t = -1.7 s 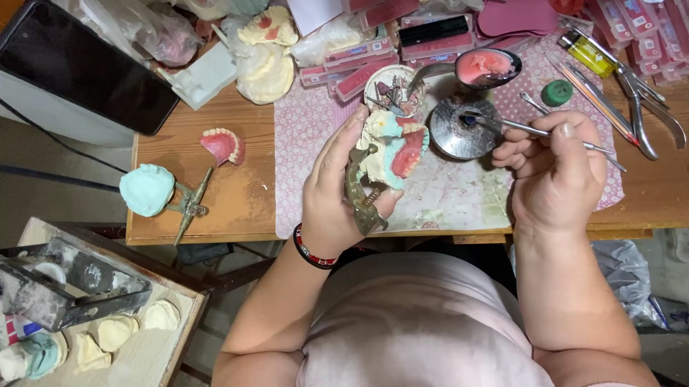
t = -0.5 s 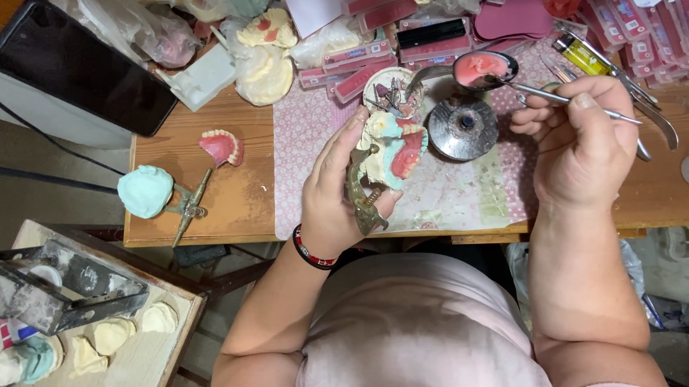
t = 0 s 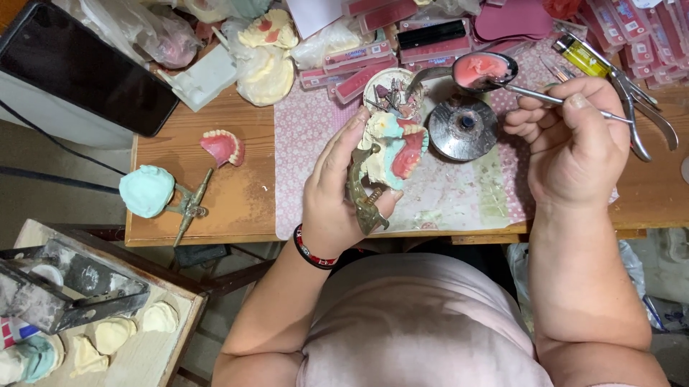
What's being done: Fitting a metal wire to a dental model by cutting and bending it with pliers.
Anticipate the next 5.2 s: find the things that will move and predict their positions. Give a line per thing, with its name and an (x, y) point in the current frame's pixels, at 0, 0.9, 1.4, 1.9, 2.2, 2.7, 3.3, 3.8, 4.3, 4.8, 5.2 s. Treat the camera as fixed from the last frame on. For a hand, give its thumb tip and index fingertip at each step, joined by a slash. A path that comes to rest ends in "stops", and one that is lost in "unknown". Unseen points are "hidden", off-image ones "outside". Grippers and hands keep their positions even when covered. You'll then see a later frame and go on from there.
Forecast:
metal wax carving tool: (564, 103) (557, 104) (537, 127) (534, 130) (491, 163) (482, 178) (486, 178) (486, 183) (477, 190) (475, 180) (554, 124)
right hand: (566, 101)/(557, 95) (576, 101)/(558, 97) (554, 125)/(541, 120) (553, 126)/(539, 123) (510, 165)/(492, 158) (496, 185)/(483, 174) (501, 187)/(487, 176) (498, 192)/(486, 184) (491, 199)/(471, 186) (488, 189)/(468, 177) (567, 115)/(547, 115)

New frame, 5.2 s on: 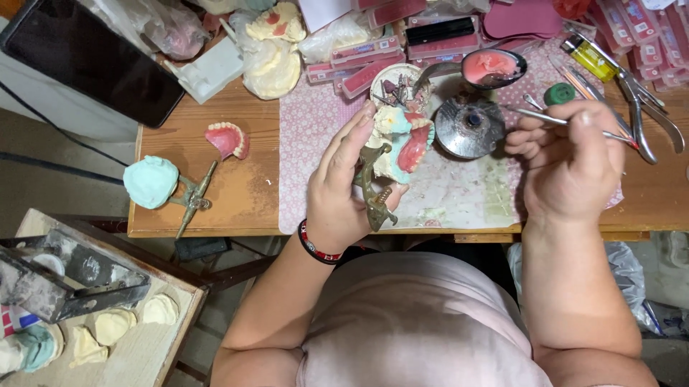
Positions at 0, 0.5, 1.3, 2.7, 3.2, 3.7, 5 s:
metal wax carving tool: (562, 123) (593, 100) (587, 102) (591, 98) (586, 99) (579, 99) (544, 125)
right hand: (575, 114)/(554, 114) (607, 91)/(588, 90) (595, 101)/(583, 94) (614, 86)/(585, 87) (604, 85)/(581, 87) (594, 90)/(573, 92) (565, 123)/(548, 117)

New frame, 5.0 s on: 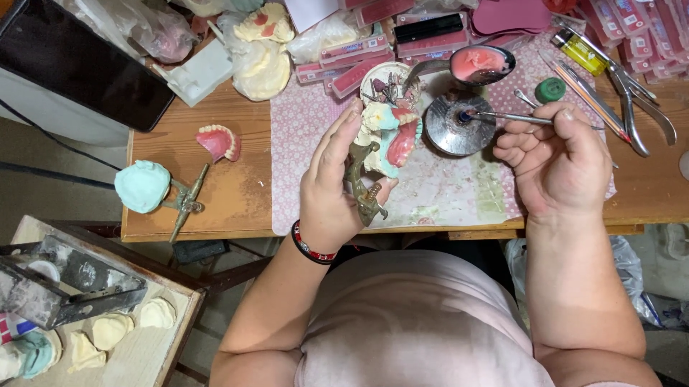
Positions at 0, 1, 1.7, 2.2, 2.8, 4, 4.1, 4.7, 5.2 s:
metal wax carving tool: (535, 120) (477, 157) (474, 173) (475, 164) (469, 176) (474, 177) (476, 180) (474, 191) (485, 184)
right hand: (556, 118)/(538, 113) (490, 160)/(474, 150) (488, 175)/(469, 169) (488, 167)/(471, 159) (483, 178)/(464, 171) (490, 182)/(471, 173) (491, 186)/(473, 177) (485, 197)/(469, 192) (500, 193)/(484, 187)

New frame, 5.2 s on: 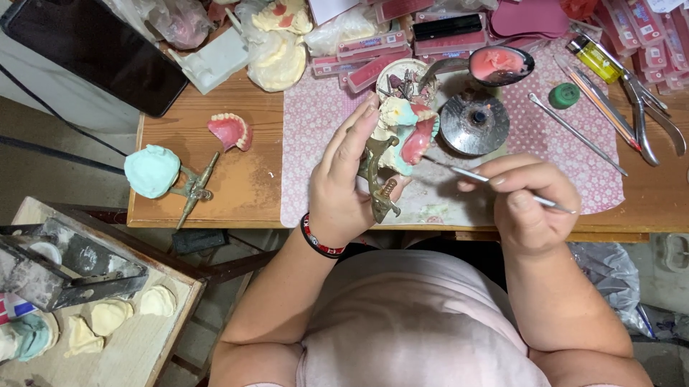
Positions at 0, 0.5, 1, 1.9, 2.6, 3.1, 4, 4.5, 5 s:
metal wax carving tool: (498, 184) (546, 136) (554, 135) (553, 135) (551, 133) (596, 103) (582, 98) (578, 101) (550, 127)
right hand: (514, 192)/(498, 186) (552, 132)/(541, 129) (561, 130)/(548, 127) (563, 131)/(551, 129) (563, 132)/(551, 128) (617, 95)/(593, 95) (595, 94)/(577, 88) (598, 95)/(572, 92) (569, 124)/(551, 121)

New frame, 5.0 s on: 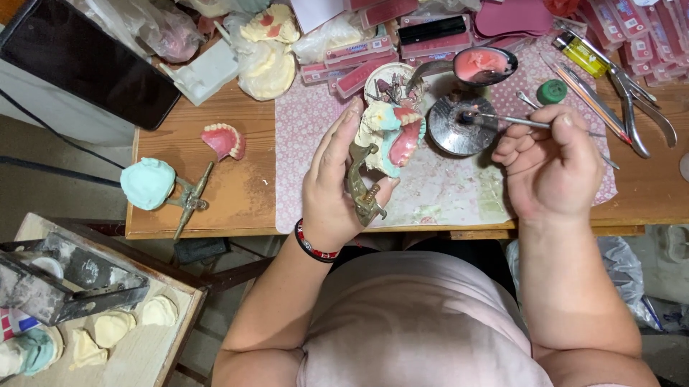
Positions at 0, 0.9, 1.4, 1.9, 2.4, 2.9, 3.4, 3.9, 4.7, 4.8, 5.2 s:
metal wax carving tool: (537, 125) (475, 174) (466, 175) (467, 169) (470, 176) (476, 188) (460, 190) (463, 179) (477, 174) (477, 175) (464, 183)
left hand: (395, 175)/(353, 117) (390, 173)/(351, 114) (391, 171)/(351, 113) (394, 176)/(354, 115) (396, 177)/(360, 118) (394, 177)/(361, 118) (391, 171)/(370, 122) (385, 174)/(365, 121) (395, 177)/(358, 113) stops
right hand: (556, 121)/(538, 119) (489, 178)/(473, 170) (478, 179)/(460, 170) (476, 173)/(459, 162) (474, 179)/(459, 169) (481, 190)/(465, 183) (456, 191)/(443, 183) (462, 183)/(450, 175) (484, 183)/(469, 170) (486, 183)/(469, 172) (473, 195)/(456, 178)

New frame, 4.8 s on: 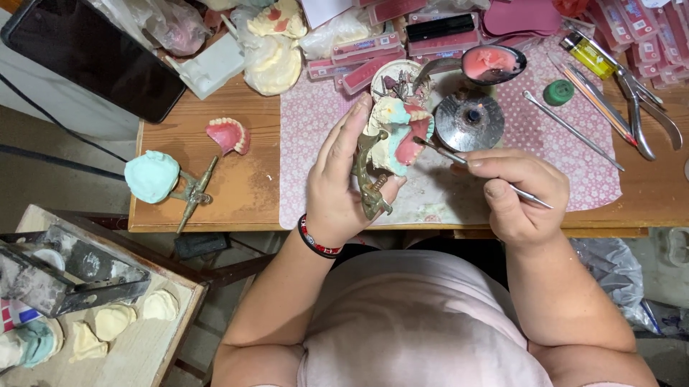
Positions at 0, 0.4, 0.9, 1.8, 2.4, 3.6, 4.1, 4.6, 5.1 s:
dental model with wax denture on brass articulator: (389, 154) (388, 153) (386, 152) (380, 152) (378, 151) (354, 137) stops
metal wax carving tool: (482, 173) (470, 181) (480, 183) (489, 185) (470, 193) (537, 136) (553, 130) stops
left hand: (401, 174)/(363, 108) (401, 174)/(362, 107) (400, 174)/(357, 109) (397, 173)/(353, 105) (395, 173)/(350, 107) (384, 178)/(325, 125) (386, 174)/(327, 106) (383, 175)/(330, 118) (386, 173)/(328, 107)
right hand: (491, 181)/(474, 170) (479, 193)/(461, 175) (488, 194)/(471, 180) (499, 199)/(485, 187) (479, 207)/(463, 191) (531, 133)/(527, 124) (565, 122)/(548, 123) stops

